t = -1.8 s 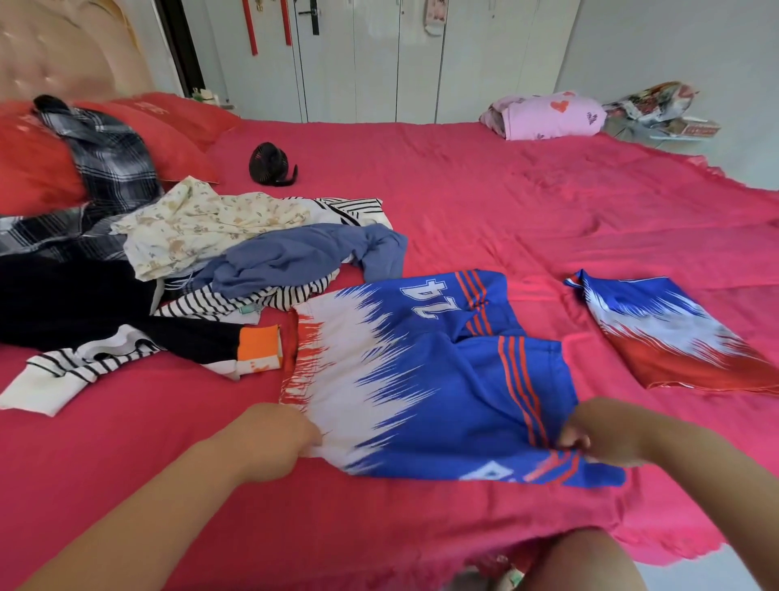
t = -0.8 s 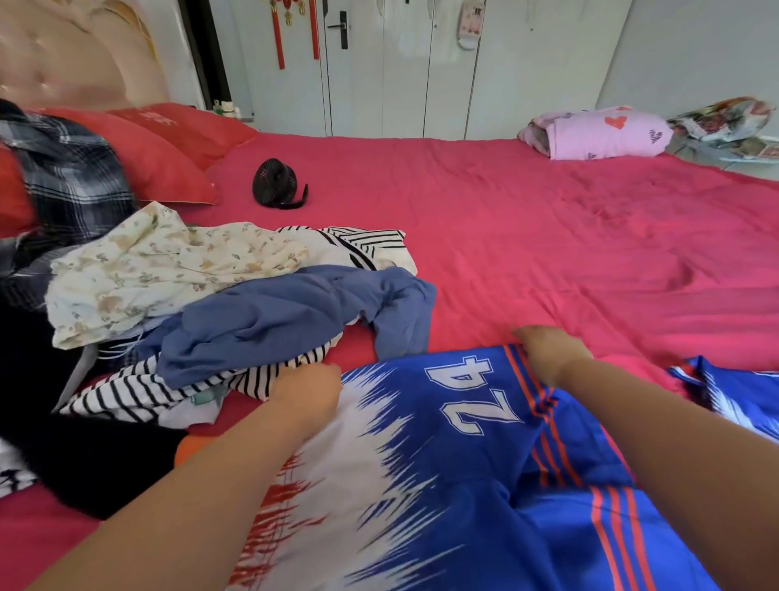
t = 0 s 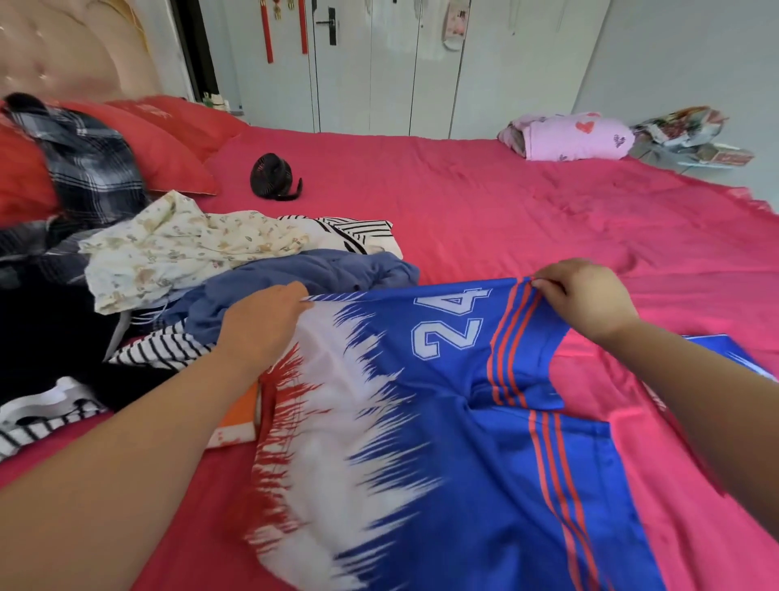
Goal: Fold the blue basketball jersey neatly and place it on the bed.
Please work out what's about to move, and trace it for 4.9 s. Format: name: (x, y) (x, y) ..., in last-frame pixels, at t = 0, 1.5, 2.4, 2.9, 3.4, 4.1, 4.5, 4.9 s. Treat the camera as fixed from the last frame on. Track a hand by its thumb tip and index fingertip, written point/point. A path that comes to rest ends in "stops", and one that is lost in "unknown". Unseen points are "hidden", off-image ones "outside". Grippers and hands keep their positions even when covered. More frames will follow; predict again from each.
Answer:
blue, white and red basketball shorts: (438, 433) (469, 507) (458, 522) (464, 522) outside (562, 538) (565, 539) (542, 538)
left hand: (307, 292)/(301, 292) (314, 399)/(298, 407) (333, 468)/(320, 412) (282, 461)/(247, 460) (488, 469)/(497, 422) (473, 479)/(436, 472) (481, 487)/(472, 467) (457, 481)/(406, 444)
right hand: (539, 278)/(535, 276) (601, 419)/(602, 410) (479, 503)/(481, 449) (436, 507)/(442, 456) (471, 426)/(426, 447) (639, 496)/(653, 530) (628, 528)/(649, 520) (605, 502)/(645, 468)

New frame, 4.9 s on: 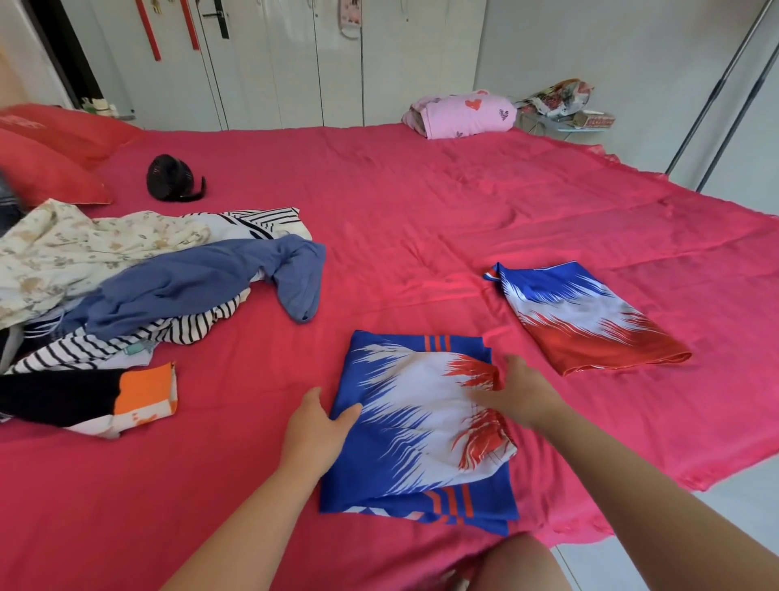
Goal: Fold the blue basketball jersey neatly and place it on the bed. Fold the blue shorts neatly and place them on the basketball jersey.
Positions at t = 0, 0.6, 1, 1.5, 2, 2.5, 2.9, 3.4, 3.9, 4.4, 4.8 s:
blue, white and red basketball shorts: (421, 426) (421, 422) (503, 325) (602, 265) (591, 291) (632, 282) (638, 277) (560, 296) stops
left hand: (355, 403)/(314, 387) (353, 455)/(340, 447) (403, 328)/(399, 310) (517, 247)/(493, 243) (535, 297)/(526, 297) (585, 295)/(553, 284) (599, 321)/(584, 297) (532, 295)/(520, 273) (276, 353)/(263, 327) (151, 310)/(143, 262) (185, 321)/(200, 313)
right hand: (467, 391)/(500, 363) (421, 373)/(431, 361) (514, 308)/(538, 305) (617, 276)/(633, 278) (608, 310)/(627, 311) (660, 293)/(673, 284) (599, 310)/(595, 294) (561, 302)/(553, 293) (352, 361)/(352, 353) (287, 311)/(271, 283) (322, 314)/(302, 306)

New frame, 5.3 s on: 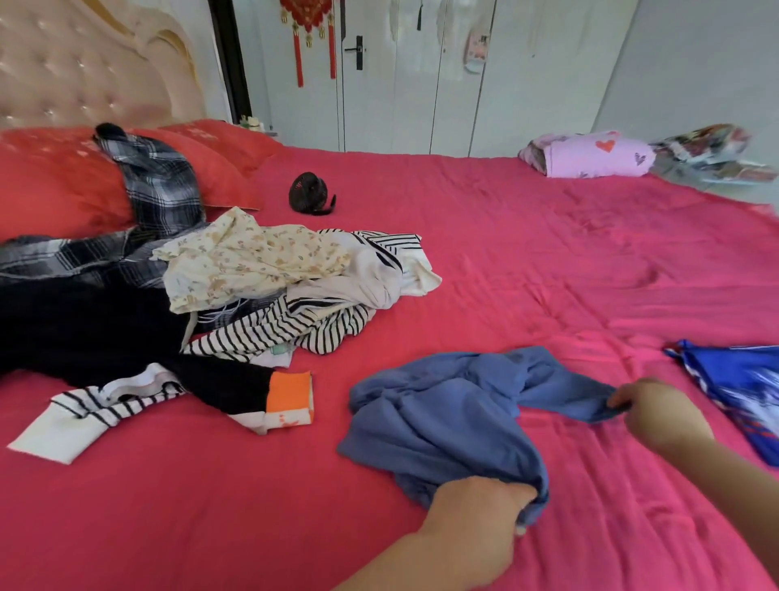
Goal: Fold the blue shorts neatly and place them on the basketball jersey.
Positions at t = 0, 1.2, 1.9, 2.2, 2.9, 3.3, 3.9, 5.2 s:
plain grey-blue shorts: (456, 417) (455, 455) (458, 370) (450, 425) (454, 469) (429, 480) (419, 462) (466, 451)
left hand: (514, 517)/(520, 493) (405, 350)/(418, 344) (358, 376)/(384, 351) (373, 490)/(377, 438) (390, 417)/(384, 413) (409, 347)/(391, 320) (387, 358)/(413, 342) (382, 360)/(381, 332)
right hand: (635, 417)/(607, 404) (495, 417)/(478, 371) (548, 417)/(552, 378) (556, 475)/(552, 422) (535, 432)/(534, 436) (450, 475)/(440, 467) (443, 401)/(424, 385) (595, 397)/(611, 375)

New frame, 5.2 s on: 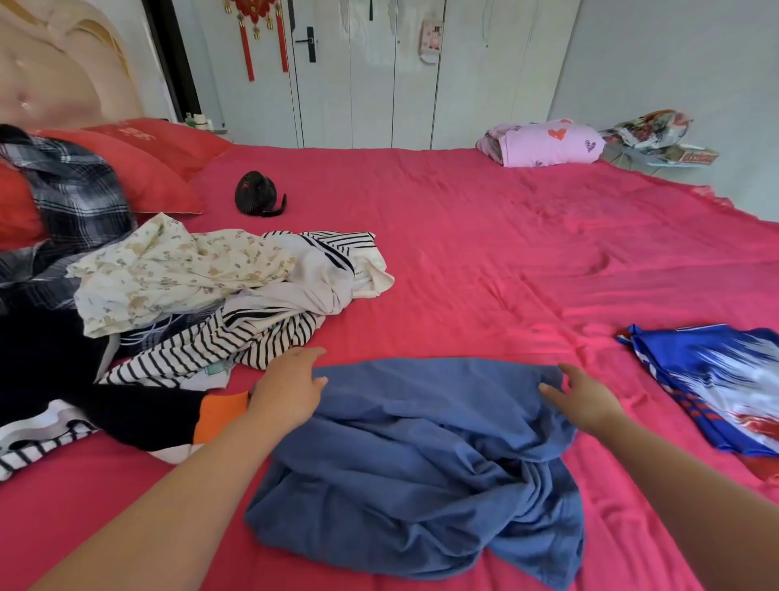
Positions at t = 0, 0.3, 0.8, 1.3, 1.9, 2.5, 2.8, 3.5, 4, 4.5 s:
plain grey-blue shorts: (420, 457) (419, 450) (418, 449) (413, 426) (430, 424) (418, 440) (414, 443) (463, 480) (475, 473) (462, 481)
left hand: (322, 371)/(321, 341) (325, 375)/(324, 344) (326, 366)/(321, 365) (339, 303)/(334, 285) (320, 453)/(302, 419) (241, 506)/(241, 462) (378, 581)/(366, 485) outside/(369, 578) (413, 444)/(417, 431) (414, 424)/(421, 412)
right hand: (543, 389)/(559, 365) (549, 351)/(550, 354) (541, 373)/(551, 348) (542, 333)/(542, 320) (624, 404)/(619, 396) (628, 476)/(604, 429) (612, 459)/(599, 441) (721, 549)/(697, 546) (601, 442)/(606, 416) (622, 484)/(616, 482)

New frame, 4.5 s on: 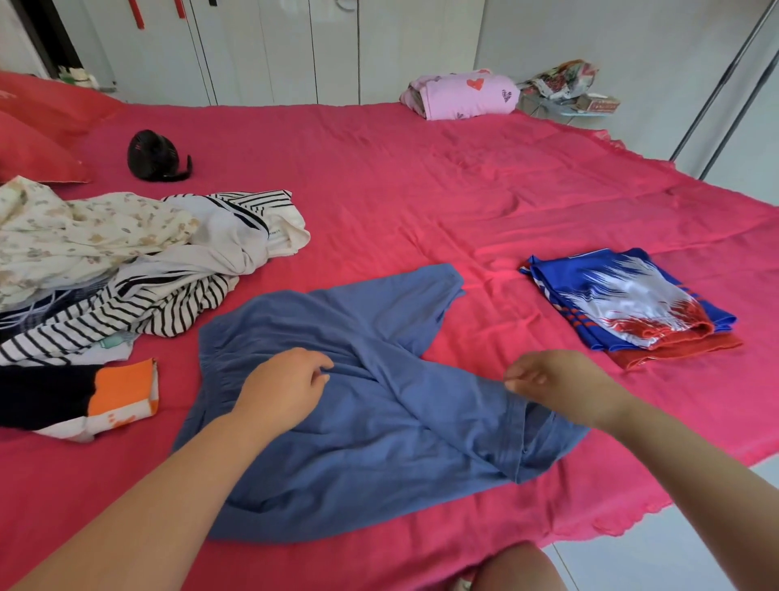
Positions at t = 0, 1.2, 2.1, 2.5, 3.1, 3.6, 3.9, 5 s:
plain grey-blue shorts: (371, 408) (357, 388) (365, 378) (359, 325) (345, 339) (344, 333) (335, 365) (350, 405)
left hand: (324, 365)/(332, 354) (286, 516)/(296, 425) (195, 439)/(184, 459) (216, 282)/(205, 299) (235, 377)/(207, 365) (194, 380)/(187, 368) (157, 441)/(165, 429) (211, 361)/(212, 368)
right hand: (506, 386)/(502, 385) (514, 441)/(492, 386) (586, 336)/(577, 355) (489, 215)/(477, 217) (439, 350)/(458, 359) (439, 340)/(441, 343) (478, 364)/(474, 361) (469, 289)/(470, 298)

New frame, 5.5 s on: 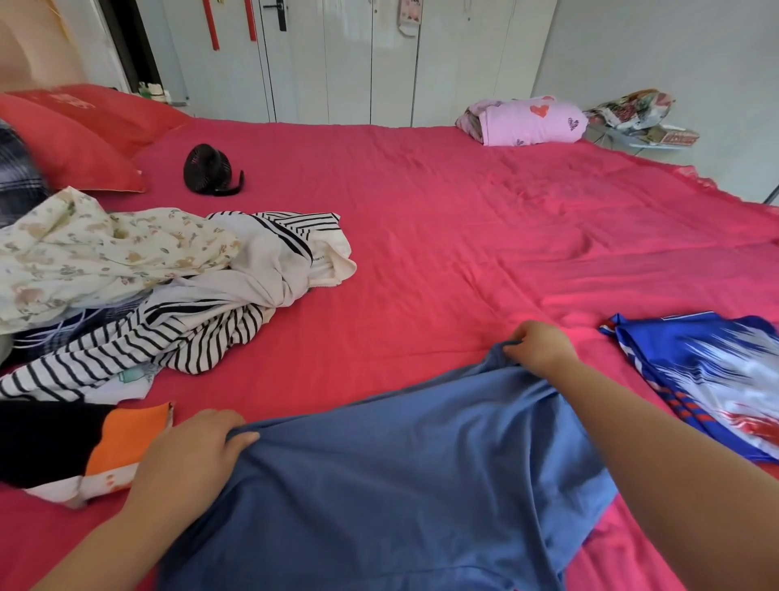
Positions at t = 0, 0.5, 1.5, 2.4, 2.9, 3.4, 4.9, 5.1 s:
plain grey-blue shorts: (396, 487) (403, 478) (382, 471) (409, 472) (412, 476) (464, 471) (522, 430) (521, 440)
left hand: (255, 421)/(250, 428) (285, 438)/(272, 408) (317, 466)/(289, 404) (252, 494)/(215, 423) (218, 540)/(178, 489) (254, 455)/(237, 392) (551, 293)/(512, 264) (503, 358)/(474, 320)
right hand: (508, 345)/(512, 347) (545, 341)/(541, 320) (545, 406)/(560, 390) (493, 432)/(490, 391) outside/(267, 488) (341, 462)/(318, 445) (602, 392)/(601, 408) (626, 443)/(644, 424)

